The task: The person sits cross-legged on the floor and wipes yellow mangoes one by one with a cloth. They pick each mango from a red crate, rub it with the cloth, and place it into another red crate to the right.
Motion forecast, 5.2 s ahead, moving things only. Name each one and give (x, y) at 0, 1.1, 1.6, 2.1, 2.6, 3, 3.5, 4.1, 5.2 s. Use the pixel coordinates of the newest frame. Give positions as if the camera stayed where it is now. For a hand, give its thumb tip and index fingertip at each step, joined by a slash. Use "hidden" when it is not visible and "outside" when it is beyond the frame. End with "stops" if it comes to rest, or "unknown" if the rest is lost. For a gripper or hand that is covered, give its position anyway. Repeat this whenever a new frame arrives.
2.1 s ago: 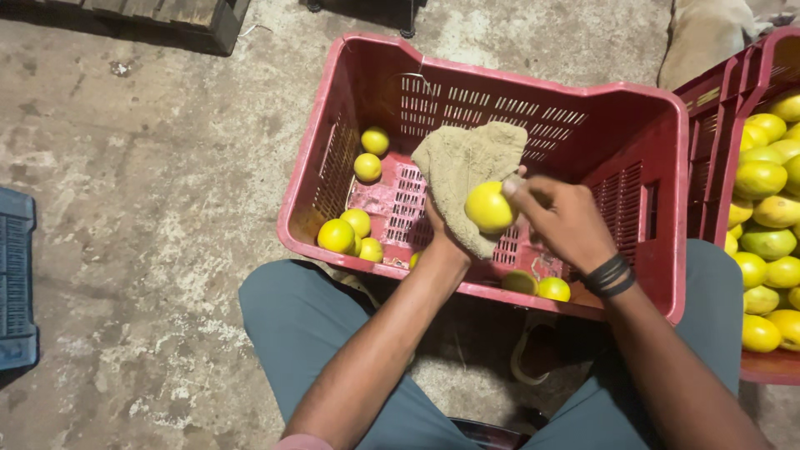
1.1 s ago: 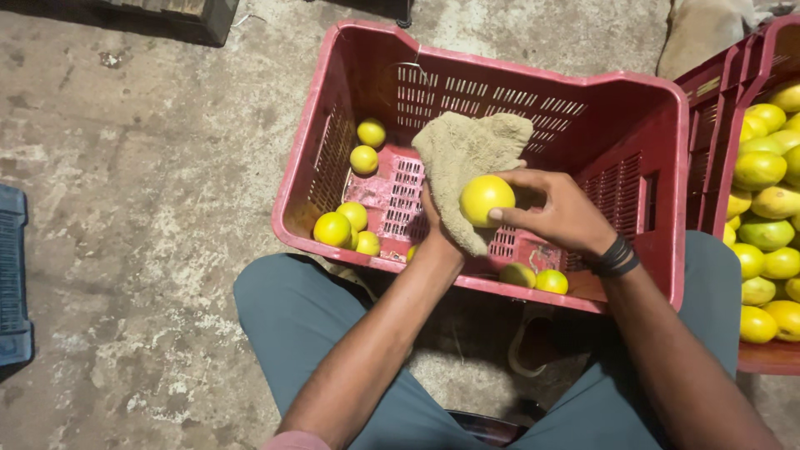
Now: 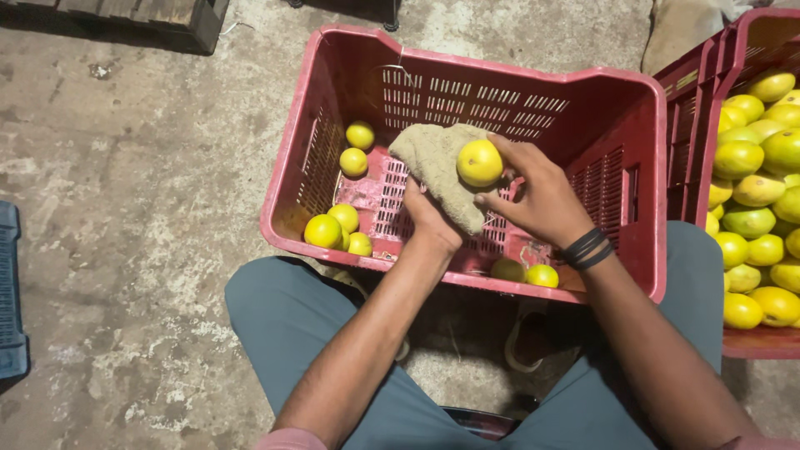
beige wiping cloth: (440, 167) (462, 182) (447, 214) (445, 209) (460, 195) (466, 175) (455, 186) (447, 192) (452, 181)
yellow-green mango: (360, 135) (360, 135) (403, 134) (451, 132) (504, 131) (492, 184) (482, 181) (482, 182) (482, 210)
left hand: (419, 158)/(456, 138) (431, 166)/(456, 152) (432, 204)/(450, 193) (439, 200)/(454, 190) (445, 157)/(464, 147) (435, 157)/(478, 139) (433, 163)/(484, 151) (434, 167)/(467, 153) (436, 173)/(467, 155)
right hand: (481, 192)/(493, 134) (547, 110)/(502, 113) (384, 172)/(360, 144) (406, 183)/(405, 177) (505, 151)/(517, 99) (496, 218)/(498, 162) (484, 192)/(506, 143) (475, 200)/(488, 152) (480, 210)/(484, 174)

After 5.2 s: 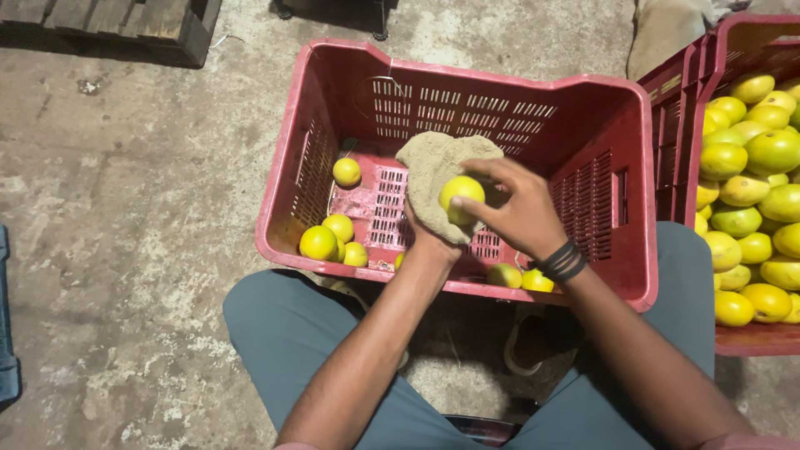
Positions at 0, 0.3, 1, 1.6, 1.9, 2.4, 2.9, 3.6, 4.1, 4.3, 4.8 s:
beige wiping cloth: (436, 175) (432, 176) (429, 175) (432, 179) (439, 176) (428, 177) (432, 177) (423, 177) (427, 180) (421, 176) (373, 172)
yellow-green mango: (462, 199) (461, 201) (453, 199) (460, 198) (459, 221) (456, 203) (465, 197) (451, 198) (501, 184) (701, 86) hidden
left hand: (420, 168)/(450, 149) (412, 165)/(443, 147) (407, 173)/(438, 152) (413, 168)/(441, 149) (420, 168)/(450, 154) (407, 173)/(441, 153) (411, 170)/(442, 151) (403, 172)/(429, 150) (401, 168)/(422, 143) (389, 164)/(410, 141) (388, 166)/(396, 144)
right hand: (463, 201)/(465, 166) (454, 218)/(455, 176) (448, 219)/(444, 180) (451, 218)/(457, 172) (454, 220)/(445, 201) (453, 215)/(457, 181) (460, 209)/(463, 175) (455, 213)/(458, 174) (531, 176)/(497, 179) (717, 102)/(657, 97) (456, 172)/(454, 155)

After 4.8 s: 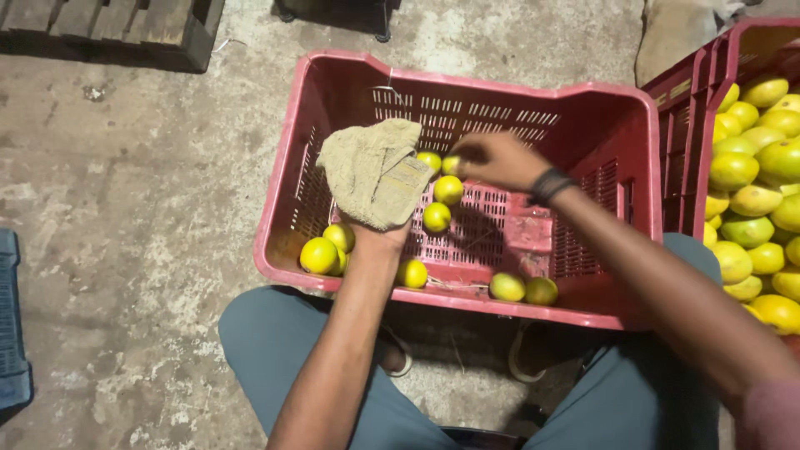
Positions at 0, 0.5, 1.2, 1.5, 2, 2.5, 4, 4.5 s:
beige wiping cloth: (374, 171) (386, 175) (420, 170) (411, 170) (408, 166) (407, 163) stops
yellow mango: (449, 190) (453, 209) (427, 195) (430, 185) (429, 190) (438, 177) (430, 180) (434, 182)
left hand: (389, 165)/(397, 143) (375, 172)/(391, 151) (404, 161)/(435, 146) (397, 163)/(434, 153) (398, 167)/(426, 152) (393, 154)/(424, 135) (393, 160)/(419, 142) (392, 158)/(419, 144)
right hand: (458, 171)/(456, 153) (449, 203)/(442, 192) (424, 211)/(434, 167) (439, 190)/(449, 166) (423, 211)/(435, 167) (431, 200)/(442, 155) (426, 206)/(434, 163) (436, 185)/(441, 163)

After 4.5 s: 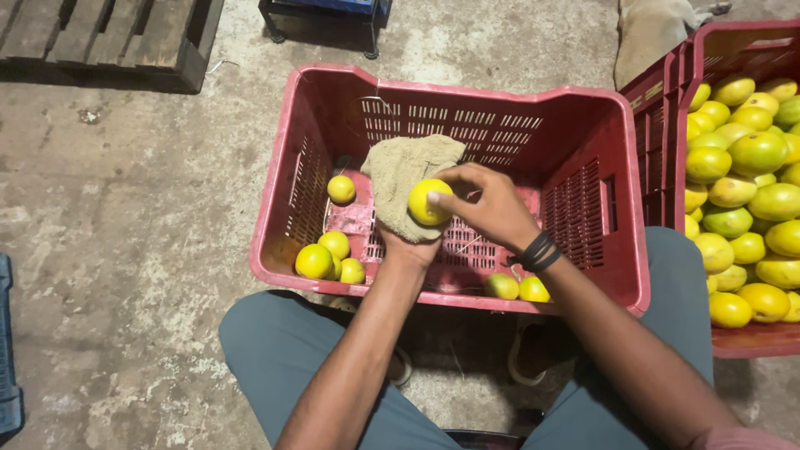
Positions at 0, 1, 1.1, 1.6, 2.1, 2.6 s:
yellow mango: (430, 201) (436, 218) (433, 209) (435, 215) (439, 199) (440, 186)
right hand: (433, 204)/(436, 182) (427, 230)/(417, 192) (430, 221)/(425, 182) (437, 239)/(423, 193) (434, 220)/(430, 178) (440, 206)/(448, 155)

